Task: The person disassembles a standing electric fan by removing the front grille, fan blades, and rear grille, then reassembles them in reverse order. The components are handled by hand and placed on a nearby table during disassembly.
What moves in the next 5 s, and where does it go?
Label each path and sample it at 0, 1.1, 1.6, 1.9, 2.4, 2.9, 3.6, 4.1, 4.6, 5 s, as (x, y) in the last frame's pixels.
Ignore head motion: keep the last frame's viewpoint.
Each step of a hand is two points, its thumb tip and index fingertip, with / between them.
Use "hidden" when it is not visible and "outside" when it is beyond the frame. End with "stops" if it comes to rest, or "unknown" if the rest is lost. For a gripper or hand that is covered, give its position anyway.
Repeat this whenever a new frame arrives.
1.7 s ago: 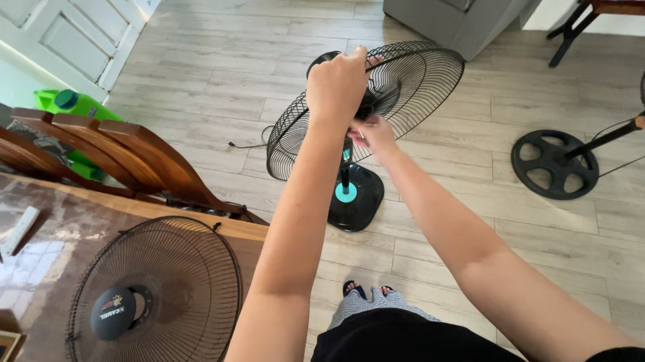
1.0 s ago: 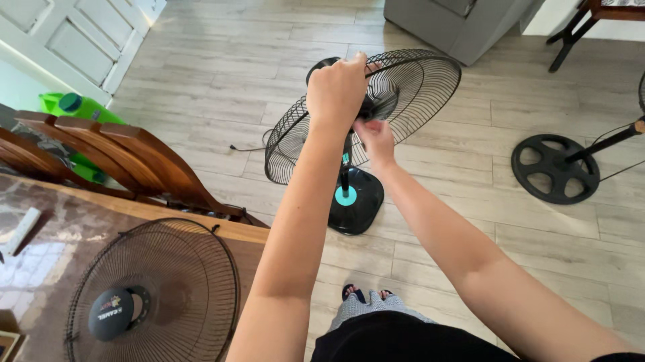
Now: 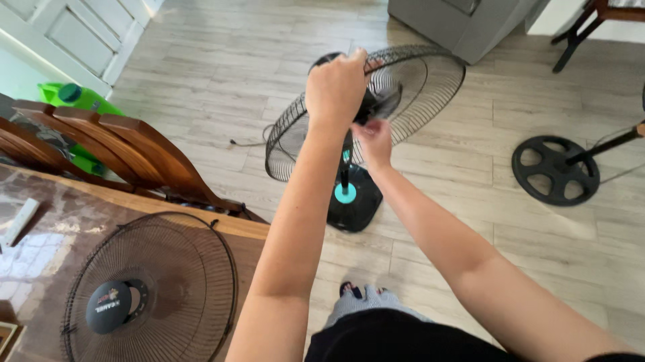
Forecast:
black ring-shaped grille lock nut: (362, 117) (360, 119) (360, 120) (363, 120) (352, 121) (349, 123) (353, 121) (348, 119) (355, 119) (355, 117)
left hand: (366, 68)/(356, 60) (365, 71)/(355, 63) (366, 71)/(353, 65) (375, 75)/(369, 43) (347, 124)/(345, 124) (341, 130)/(350, 131) (340, 124)/(360, 124) (351, 116)/(352, 122) (351, 130)/(361, 126) (349, 122)/(361, 126)
right hand: (358, 123)/(372, 123) (363, 117)/(378, 119) (371, 118)/(376, 122) (367, 115)/(352, 126) (361, 120)/(370, 118) (367, 119)/(368, 117) (386, 83)/(398, 47) (387, 61)/(388, 42) stops

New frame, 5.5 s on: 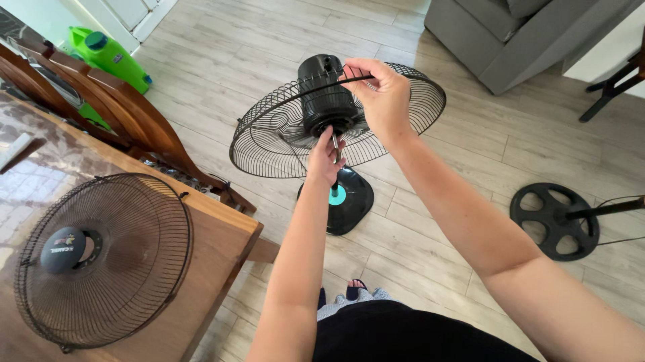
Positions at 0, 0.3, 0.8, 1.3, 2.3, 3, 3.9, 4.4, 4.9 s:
black wire rear fan grille: (336, 121) (334, 120) (335, 121) (334, 122) (335, 123) (342, 146) (199, 231) outside outside
black ring-shaped grille lock nut: (331, 129) (331, 128) (330, 130) (331, 131) (330, 133) (334, 169) (242, 250) outside outside
left hand: (327, 133)/(334, 134) (325, 138)/(340, 141) (321, 137)/(338, 136) (319, 135)/(336, 136) (322, 141)/(333, 141) (318, 157)/(330, 160) (225, 246)/(220, 235) outside outside
right hand: (344, 81)/(348, 63) (344, 82)/(345, 63) (344, 83)/(347, 62) (342, 82)/(345, 64) (342, 84)/(343, 64) (342, 103)/(345, 86) (98, 201)/(91, 187) unknown

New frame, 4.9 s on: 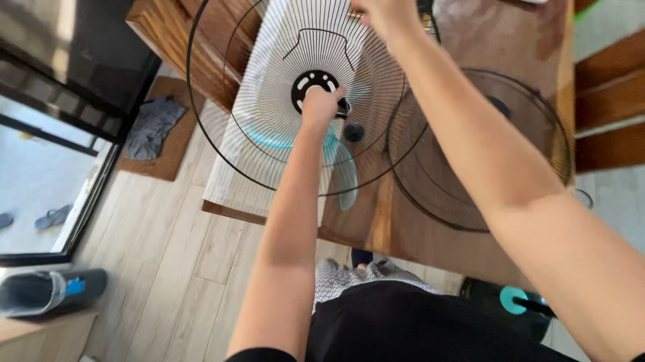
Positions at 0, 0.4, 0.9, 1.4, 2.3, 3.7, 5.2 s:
black wire rear fan grille: (314, 90) (271, 75) (236, 39) (258, 35) (270, 55) (275, 58) (275, 58)
black ring-shaped grille lock nut: (341, 108) (290, 86) (253, 48) (274, 44) (287, 61) (376, 50) (373, 59)
translucent blue fan blade: (324, 139) (311, 130) (304, 135) (312, 148) (318, 167) (330, 159) (311, 158)
round black blade cap: (354, 132) (354, 132) (354, 132) (354, 132) (354, 132) (354, 132) (345, 158)
left hand: (343, 85)/(332, 101) (299, 80)/(299, 94) (266, 44)/(263, 54) (285, 40)/(283, 49) (288, 51)/(291, 64) (339, 80)/(330, 69) (334, 158)/(326, 135)
right hand: outside (326, 132)/(323, 125) (323, 86)/(327, 85) (299, 127)/(309, 118) (316, 94)/(324, 102) (371, 66)/(377, 53) (347, 161)/(342, 148)

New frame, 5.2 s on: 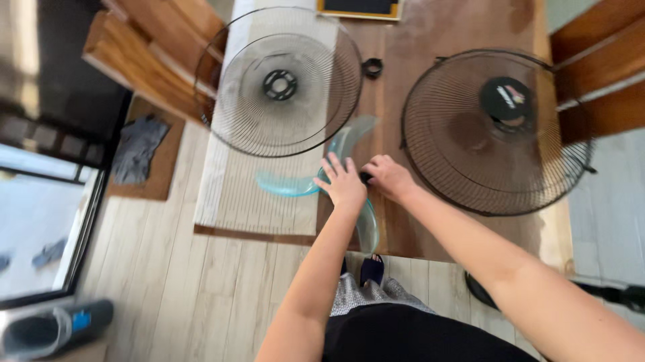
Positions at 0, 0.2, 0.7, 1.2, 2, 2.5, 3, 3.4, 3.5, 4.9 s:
black wire rear fan grille: (280, 84) (280, 84) (280, 84) (273, 85) (372, 43) (524, 104) (386, 81) (329, 94) (328, 92) hidden
round black blade cap: (366, 177) (378, 163) (428, 179) stops
left hand: (358, 181)/(346, 157) (348, 192)/(346, 166) (313, 134)/(302, 111) (268, 117)/(252, 91) (343, 89)/(345, 53) (506, 160)/(515, 117) (410, 134)/(394, 101) (360, 120)/(343, 97) (360, 118)/(343, 97) outside
right hand: (372, 182)/(365, 170) (379, 169)/(376, 158) (346, 118)/(354, 112) (346, 106)/(352, 111) (455, 116)/(441, 117) (585, 225)/(565, 217) (467, 142)/(454, 147) (399, 123)/(392, 131) (396, 123)/(389, 129) outside

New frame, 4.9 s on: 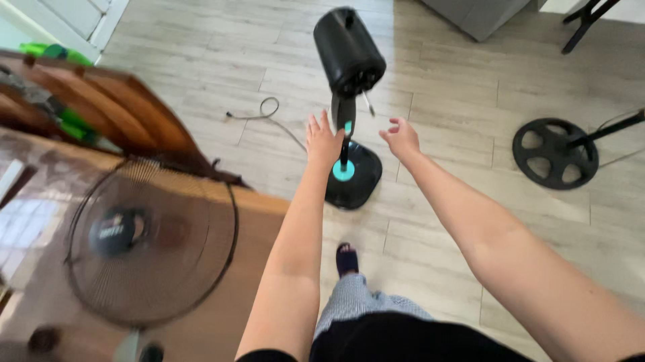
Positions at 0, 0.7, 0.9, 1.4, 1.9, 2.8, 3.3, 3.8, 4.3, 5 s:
black wire rear fan grille: hidden hidden hidden hidden outside outside outside outside (14, 253) (302, 179)
black pedestal fan stand with motor: (346, 123) (350, 133) (358, 139) (384, 185) (392, 210) (396, 187) stops
left hand: (343, 136)/(322, 115) (350, 94)/(348, 87) (356, 101)/(354, 94) (384, 162)/(387, 156) (395, 211)/(392, 200) outside outside outside outside (132, 264)/(150, 242)
right hand: (379, 138)/(391, 126) (360, 75)/(353, 74) (371, 79)/(366, 68) (414, 147)/(405, 137) (404, 209)/(407, 197) (58, 358)/(64, 353) outside outside (105, 270)/(113, 268) (460, 299)/(452, 276)

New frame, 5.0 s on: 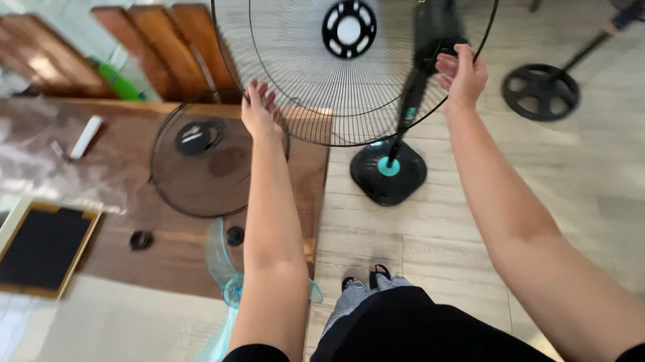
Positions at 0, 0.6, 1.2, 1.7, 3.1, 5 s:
black wire rear fan grille: (350, 30) (433, 83) (436, 64) (439, 56) (431, 42) (429, 54)
left hand: (250, 84)/(255, 80) (339, 94)/(339, 91) (346, 83)/(346, 84) (351, 66)/(351, 69) (414, 52)/(415, 68) (421, 41)/(434, 51)
right hand: (465, 42)/(458, 44) (587, 81)/(541, 85) (571, 43)/(532, 51) (580, 29)/(538, 37) outside outside

